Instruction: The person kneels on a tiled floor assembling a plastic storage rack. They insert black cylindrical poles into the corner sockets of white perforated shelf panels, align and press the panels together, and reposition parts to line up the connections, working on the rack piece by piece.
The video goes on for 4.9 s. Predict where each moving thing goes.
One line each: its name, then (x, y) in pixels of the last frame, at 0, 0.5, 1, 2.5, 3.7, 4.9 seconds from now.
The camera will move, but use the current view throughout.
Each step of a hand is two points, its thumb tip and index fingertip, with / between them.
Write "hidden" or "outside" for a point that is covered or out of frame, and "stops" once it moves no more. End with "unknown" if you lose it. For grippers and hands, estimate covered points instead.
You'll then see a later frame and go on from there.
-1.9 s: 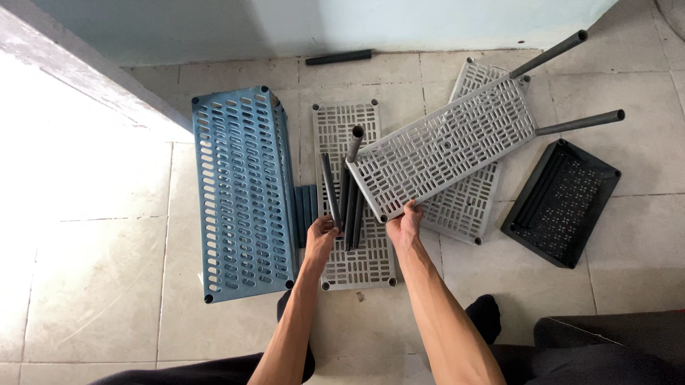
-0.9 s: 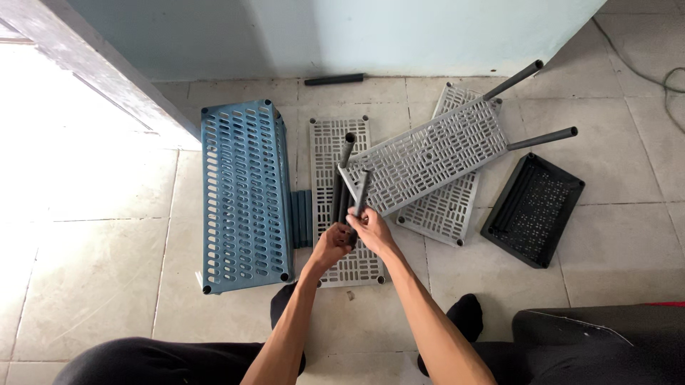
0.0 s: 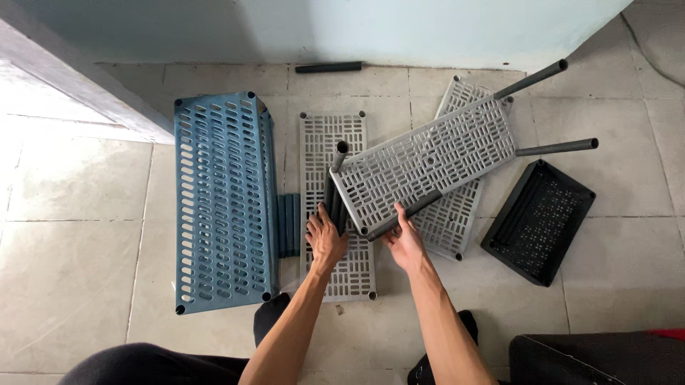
black pole: (405, 215) (404, 213) (406, 225) (410, 213) (374, 218) (373, 217)
bunch of black poles: (335, 205) (320, 217) (330, 233) (325, 236) stops
left hand: (346, 235)/(316, 204) (328, 246)/(300, 226) (335, 220)/(314, 200) (332, 169)/(323, 145) (336, 219)/(335, 213) (341, 196)/(356, 206)
right hand: (402, 212)/(396, 205) (400, 210)/(394, 204) (394, 219)/(394, 220) (397, 208)/(399, 217) (360, 228)/(364, 221) (363, 226)/(372, 219)

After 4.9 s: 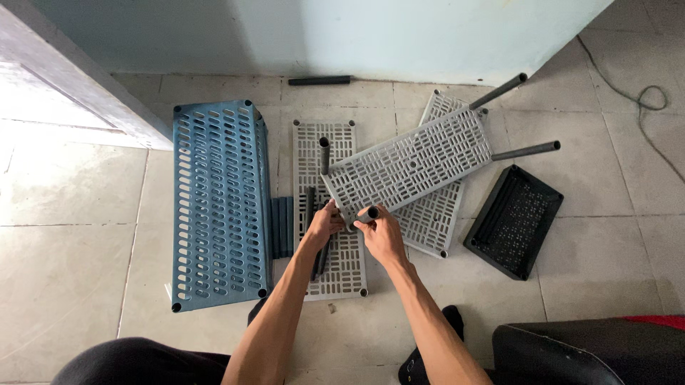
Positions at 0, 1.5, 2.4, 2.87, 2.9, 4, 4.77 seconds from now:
black pole: (364, 217) (360, 214) (353, 211) (348, 219) (348, 219) (274, 190) (266, 123)
left hand: (332, 200)/(346, 210) (328, 196)/(337, 206) (366, 238)/(368, 234) (368, 214)/(375, 213) (366, 212)/(373, 210) (319, 189)/(328, 185) (360, 193)/(362, 190)
right hand: (355, 223)/(364, 216) (351, 221)/(357, 216) (413, 229)/(415, 219) (434, 231)/(434, 222) (434, 232)/(433, 223) (473, 211)/(456, 199) (436, 216)/(432, 209)

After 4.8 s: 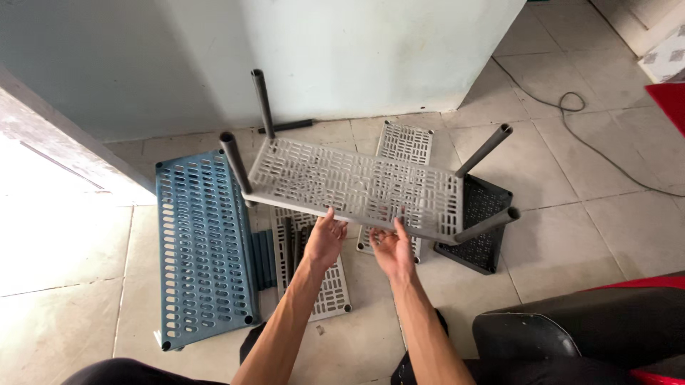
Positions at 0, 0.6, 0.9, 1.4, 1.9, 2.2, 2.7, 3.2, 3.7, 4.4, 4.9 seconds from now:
white perforated shelf panel with black legs: (356, 187) (324, 181) (323, 193) (357, 186) (375, 190) (375, 189) (367, 186) (364, 185) (353, 182) (344, 185) (360, 184)
black pole: (237, 164) (185, 154) (196, 132) (395, 264) (376, 244) (368, 235) (359, 240) (338, 239) (327, 228) (310, 240) (343, 245)
white perforated shelf panel: (398, 182) (398, 182) (398, 182) (398, 182) (398, 182) (398, 182) (398, 182) (398, 182) (398, 182) (404, 174) (424, 174)
left hand: (328, 212)/(330, 209) (306, 201)/(312, 190) (305, 203)/(311, 193) (341, 231)/(331, 212) (365, 253)/(371, 239) (362, 255)/(362, 236) (356, 254)/(356, 241) (353, 250)/(341, 236) (328, 245)/(317, 231) (312, 250)/(301, 233) (343, 256)/(330, 235)
right hand: (397, 220)/(393, 215) (434, 237)/(429, 228) (416, 213)/(402, 208) (421, 242)/(409, 235) (414, 248)/(411, 241) (404, 246)/(405, 240) (398, 244)/(391, 236) (392, 242)/(379, 237) (361, 276)/(357, 261) (407, 248)/(399, 251) (434, 251)/(439, 250)

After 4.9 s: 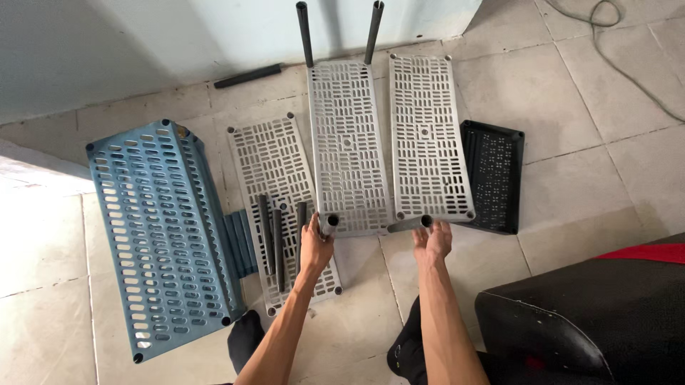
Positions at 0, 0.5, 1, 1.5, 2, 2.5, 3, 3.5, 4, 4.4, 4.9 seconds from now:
white perforated shelf panel with black legs: (348, 145) (354, 146) (354, 149) (356, 170) stops
black pole: (330, 226) (341, 234) (330, 236) stops
white perforated shelf panel: (426, 135) (426, 131) (429, 134) (429, 134) (435, 136) (435, 132) (451, 129) (450, 100) (408, 97) (324, 98) (332, 91)
left hand: (330, 236)/(314, 212) (347, 242)/(329, 217) (341, 238)/(340, 234) (315, 249)/(325, 225) (334, 197)/(338, 191) (340, 189)/(342, 182) (333, 193)/(334, 185) (331, 195)/(336, 184) (322, 197)/(328, 185) (309, 211)/(304, 184) (297, 212)/(295, 178)
right hand: (435, 222)/(442, 219) (421, 226)/(419, 218) (388, 235)/(403, 227) (392, 246)/(406, 233) (427, 217)/(433, 215) (427, 205)/(426, 210) (450, 191)/(447, 186) (442, 177)/(442, 172) (379, 216)/(387, 203) (326, 246)/(328, 227) (395, 213)/(389, 209)

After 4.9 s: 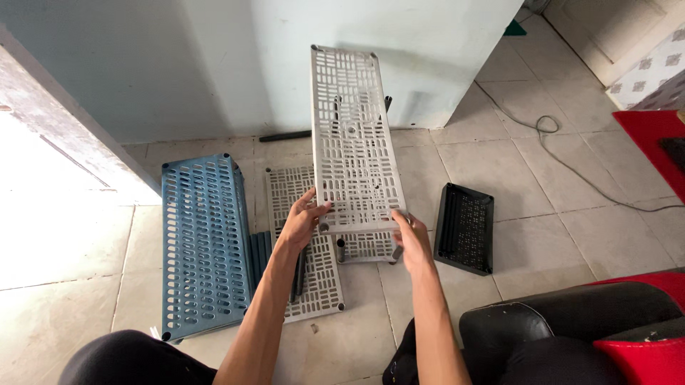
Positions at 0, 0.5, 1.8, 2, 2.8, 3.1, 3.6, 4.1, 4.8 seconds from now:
white perforated shelf panel: (354, 137) (357, 134) (358, 139) (361, 142) (364, 150) (364, 152) (357, 149) (364, 156) (366, 149)
left hand: (329, 205)/(327, 185) (329, 211)/(329, 188) (334, 216)/(331, 194) (342, 225)/(337, 201) (346, 230)/(335, 205) (346, 231)/(334, 207) (342, 230)/(335, 206) (348, 232)/(333, 208) (347, 234)/(331, 205)
right hand: (395, 213)/(390, 215) (414, 203)/(403, 198) (403, 206)/(401, 197) (409, 202)/(403, 194) (410, 211)/(407, 202) (409, 213)/(408, 204) (405, 207)/(404, 196) stops

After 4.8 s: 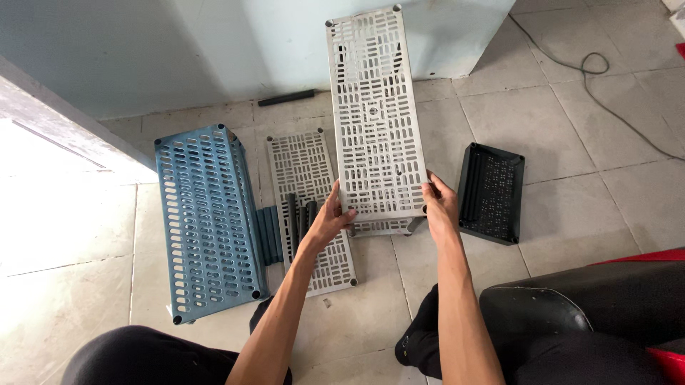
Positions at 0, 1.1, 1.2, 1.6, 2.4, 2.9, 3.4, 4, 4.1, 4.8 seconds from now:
left hand: (354, 212)/(337, 180) (353, 210)/(336, 181) (354, 210)/(336, 182) (355, 211)/(337, 182) (347, 212)/(357, 210) (348, 210)/(358, 216) (337, 179)/(340, 194) (343, 180)/(348, 196) (342, 181)/(348, 197) (334, 183)/(347, 187)
right hand: (423, 182)/(421, 170) (424, 183)/(421, 170) (424, 184)/(421, 171) (424, 187)/(422, 174) (423, 195)/(416, 197) (425, 194)/(412, 192) stops

